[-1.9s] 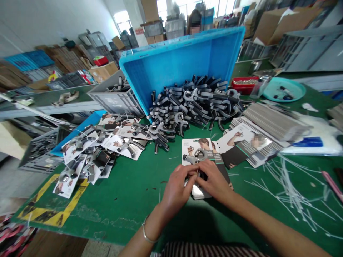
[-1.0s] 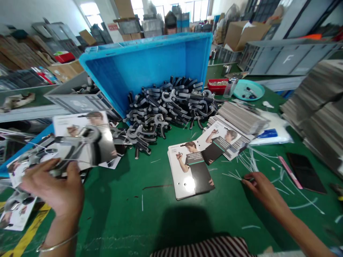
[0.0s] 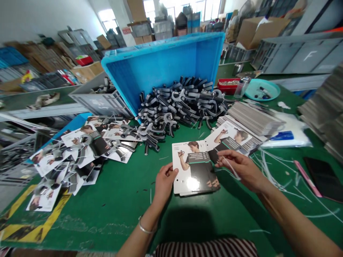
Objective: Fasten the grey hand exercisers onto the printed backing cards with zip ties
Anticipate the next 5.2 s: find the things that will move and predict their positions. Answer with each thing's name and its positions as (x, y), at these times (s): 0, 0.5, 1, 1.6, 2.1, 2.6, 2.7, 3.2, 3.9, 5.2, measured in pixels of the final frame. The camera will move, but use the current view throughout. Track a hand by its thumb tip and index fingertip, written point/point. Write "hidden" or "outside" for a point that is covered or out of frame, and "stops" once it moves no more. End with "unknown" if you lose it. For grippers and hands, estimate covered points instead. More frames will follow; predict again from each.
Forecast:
printed backing card: (193, 166) (178, 172) (180, 172) (182, 172) (182, 173) (180, 174) (180, 174) (180, 171) (176, 170) (189, 175)
white zip tie: (229, 166) (176, 158) (172, 165) (176, 164) (177, 165) (176, 168) (176, 168) (176, 167) (177, 162) hidden
white zip tie: hidden hidden hidden hidden hidden hidden hidden hidden (224, 168) (205, 148)
left hand: (177, 171)/(175, 165) (155, 172)/(160, 170) (170, 171)/(170, 169) (170, 179)/(173, 174) (173, 178)/(174, 177) (171, 178)/(171, 181) (172, 178)/(172, 181) (172, 173)/(169, 166) (176, 170)/(172, 159) (168, 169)/(170, 167)
right hand: (224, 159)/(219, 155) (174, 157)/(172, 159) (173, 166)/(170, 168) (178, 162)/(175, 164) (181, 164)/(176, 167) (181, 170)/(175, 170) (181, 170)/(176, 169) (179, 171)/(176, 169) (231, 166)/(228, 163) (208, 147)/(205, 148)

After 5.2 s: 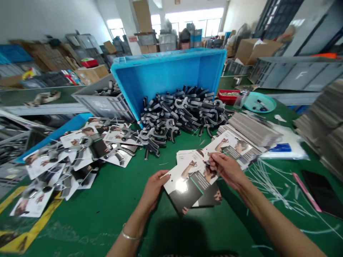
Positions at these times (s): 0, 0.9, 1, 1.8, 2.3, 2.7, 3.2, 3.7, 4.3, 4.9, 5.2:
printed backing card: (190, 182) (191, 185) (191, 185) (193, 186) (194, 187) (193, 186) (194, 189) (194, 187) (197, 188) (200, 193) (201, 191)
white zip tie: (209, 156) (172, 172) (173, 171) (174, 174) (173, 173) (174, 174) (174, 177) (175, 173) (184, 171) (184, 181) (186, 182)
left hand: (172, 175)/(172, 173) (165, 175)/(169, 174) (172, 178)/(172, 175) (173, 180)/(172, 178) (174, 184)/(171, 180) (173, 182)/(172, 179) (172, 199)/(176, 198) (175, 187)/(178, 180) (180, 183)/(186, 182) (185, 189)/(182, 182) (173, 179)/(171, 173)
right hand: (213, 155)/(209, 156) (170, 172)/(173, 173) (170, 173)/(173, 173) (174, 174)/(173, 175) (175, 172)/(174, 173) (174, 171)/(173, 173) (175, 176)/(173, 178) (178, 171)/(176, 171) (187, 170)/(182, 172) (190, 186)/(183, 181) (185, 186)/(184, 187)

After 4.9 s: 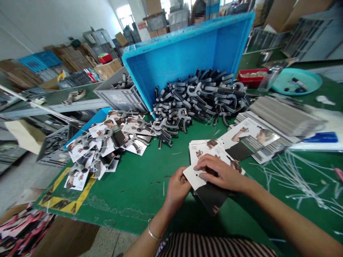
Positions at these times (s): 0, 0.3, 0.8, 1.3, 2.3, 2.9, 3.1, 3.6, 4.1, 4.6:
printed backing card: (213, 183) (214, 181) (199, 159) (211, 168) stops
grey hand exerciser: hidden hidden hidden (219, 123) (210, 165) (208, 164) stops
white zip tie: hidden hidden (195, 151) (205, 158) (207, 157) (208, 156) (208, 157) stops
white zip tie: (196, 170) (198, 171) (201, 173) (208, 181) (203, 181) stops
left hand: (197, 178)/(194, 171) (185, 167)/(183, 162) (192, 171)/(189, 165) (192, 177)/(187, 166) (197, 152)/(201, 148) (208, 159)/(211, 157) (207, 158)/(211, 155) stops
right hand: (202, 175)/(195, 170) (197, 174)/(196, 176) (223, 127)/(221, 126) (214, 114)/(213, 118) (224, 171)/(222, 168) (211, 160)/(210, 162) (211, 161)/(211, 165) (209, 162)/(209, 166) stops

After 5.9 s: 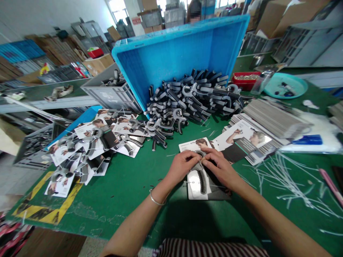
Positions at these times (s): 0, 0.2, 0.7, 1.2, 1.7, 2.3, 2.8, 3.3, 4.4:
printed backing card: (203, 169) (203, 169) (203, 169) (199, 170) (200, 170) (201, 170) (200, 170) (201, 169) (82, 146)
grey hand exerciser: (201, 168) (207, 164) (199, 161) (197, 164) (199, 166) (200, 166) (199, 165) (199, 165) (80, 157)
left hand: (199, 157)/(200, 159) (206, 161)/(206, 163) (212, 184)/(212, 183) (188, 186)/(189, 180) (195, 181)/(196, 179) (196, 183)/(198, 182) (198, 184)/(198, 184) (196, 184)/(196, 188) (123, 153)/(116, 146)
right hand: (204, 162)/(202, 163) (207, 160)/(203, 151) (205, 160)/(203, 160) (200, 184)/(201, 188) (202, 179)/(204, 181) (204, 182)/(207, 185) (201, 183)/(204, 184) (202, 184)/(201, 185) (257, 179)/(259, 181)

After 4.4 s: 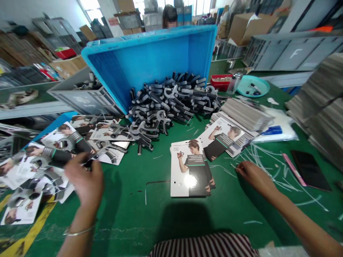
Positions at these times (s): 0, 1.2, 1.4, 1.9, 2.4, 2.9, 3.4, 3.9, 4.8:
grey hand exerciser: (49, 170) (40, 170) stops
printed backing card: (189, 169) (188, 166) (183, 167) (174, 174) (176, 173) (181, 176) (180, 175) (179, 178) (175, 174)
white zip tie: (235, 166) (205, 188) (204, 153) (179, 159) (169, 166) (174, 171) (175, 168) (176, 171) (175, 166)
left hand: (103, 159)/(94, 153) (176, 169)/(170, 160) (165, 169)/(165, 169) (155, 176)/(159, 173) (164, 170)/(165, 165) (169, 190)/(172, 184) (172, 182)/(174, 178) (172, 182)/(171, 184) (171, 173)/(169, 163)
right hand: (236, 169)/(238, 171) (201, 179)/(202, 182) (201, 158)/(201, 159) (172, 161)/(170, 161) (171, 168)/(168, 169) (175, 169)/(173, 170) (178, 169)/(177, 169) (183, 172)/(176, 174) (213, 167)/(210, 166)

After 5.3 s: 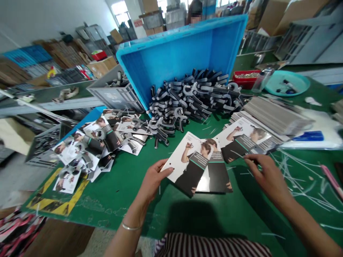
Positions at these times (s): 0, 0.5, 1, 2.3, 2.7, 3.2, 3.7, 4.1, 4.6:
printed backing card: (188, 163) (206, 181) (201, 177) (201, 179) (200, 179) (201, 185) (203, 185) (206, 191) (202, 189)
white zip tie: (240, 155) (205, 167) (189, 160) (182, 164) (179, 161) (182, 168) (184, 171) stops
left hand: (174, 169)/(173, 161) (187, 163)/(189, 161) (183, 159)/(185, 158) (179, 173)/(180, 169) (186, 180)/(181, 169) (179, 187)/(184, 186) (185, 180)/(187, 174) (186, 184)/(188, 182) (185, 183)/(188, 177)
right hand: (245, 162)/(242, 159) (209, 167)/(209, 167) (195, 161)/(194, 160) (186, 163)/(185, 165) (186, 164)/(182, 160) (181, 166)/(179, 168) (188, 170)/(183, 171) (193, 172)/(189, 175) (192, 172)/(187, 174)

